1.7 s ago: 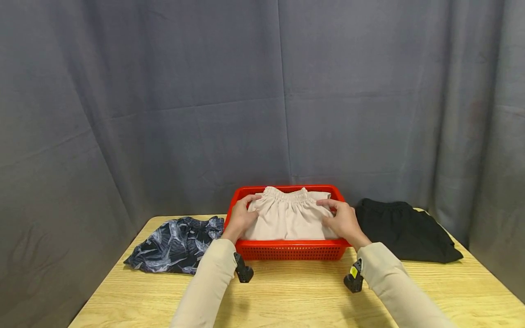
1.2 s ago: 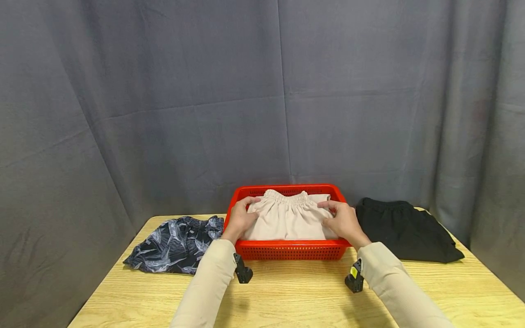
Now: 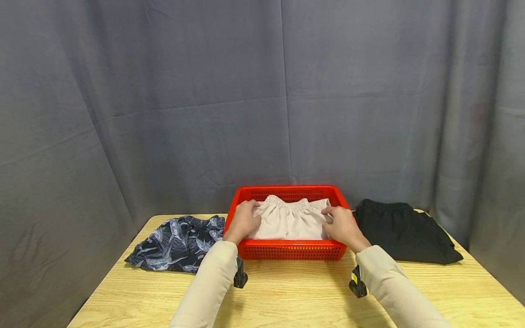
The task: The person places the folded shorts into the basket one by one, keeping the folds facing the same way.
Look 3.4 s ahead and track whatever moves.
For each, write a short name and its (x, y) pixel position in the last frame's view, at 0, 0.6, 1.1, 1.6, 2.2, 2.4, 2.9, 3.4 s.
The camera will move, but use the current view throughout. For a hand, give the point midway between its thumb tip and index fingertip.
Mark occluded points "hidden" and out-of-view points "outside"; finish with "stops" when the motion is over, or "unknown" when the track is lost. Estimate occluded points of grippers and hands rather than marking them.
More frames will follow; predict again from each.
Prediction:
left hand: (261, 208) (259, 212) (257, 211) (254, 215) (250, 214) (248, 214) (234, 215) (221, 222)
right hand: (321, 215) (323, 216) (323, 214) (319, 210) (311, 206) (306, 204) (292, 206) (275, 208)

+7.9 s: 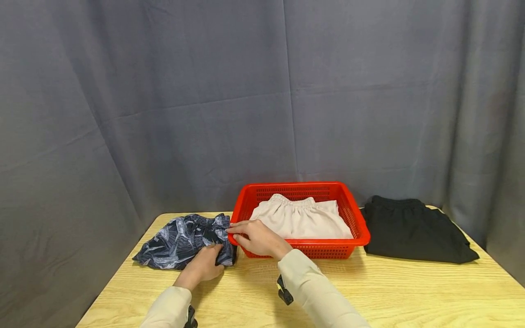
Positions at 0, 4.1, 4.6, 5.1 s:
dark shark-print shorts: (188, 241) (221, 297) stops
left hand: (226, 251) (270, 327) unknown

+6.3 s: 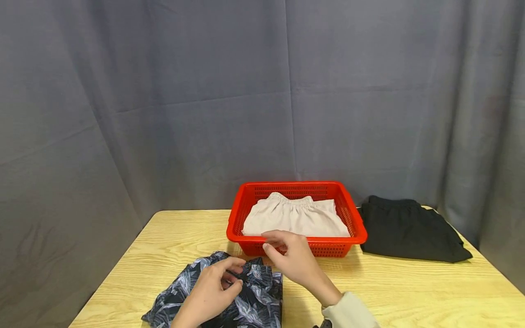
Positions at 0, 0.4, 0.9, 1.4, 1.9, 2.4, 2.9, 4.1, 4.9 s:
dark shark-print shorts: (223, 296) (223, 296) (223, 296) (223, 296) (223, 296) (223, 296) (226, 295) (238, 297) (239, 296)
left hand: (247, 267) (220, 255) (193, 258) (185, 265) (182, 270) (187, 274) (194, 274) (215, 279) (220, 279)
right hand: (264, 237) (275, 244) (277, 257) (278, 266) (278, 272) (277, 274) (273, 271) (271, 271) (269, 266)

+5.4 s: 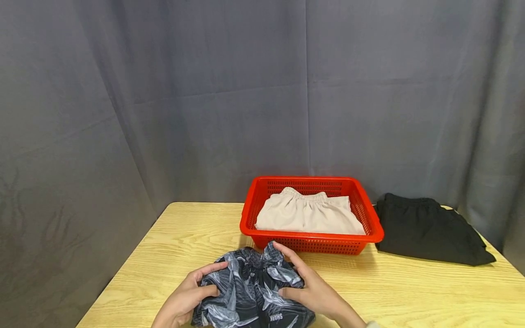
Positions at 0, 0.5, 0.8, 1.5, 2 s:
dark shark-print shorts: (251, 290) (252, 289) (253, 286) (270, 273) (281, 258)
left hand: (229, 271) (228, 267) (226, 267) (234, 253) (242, 240)
right hand: (276, 261) (278, 259) (281, 254) (302, 237) (312, 230)

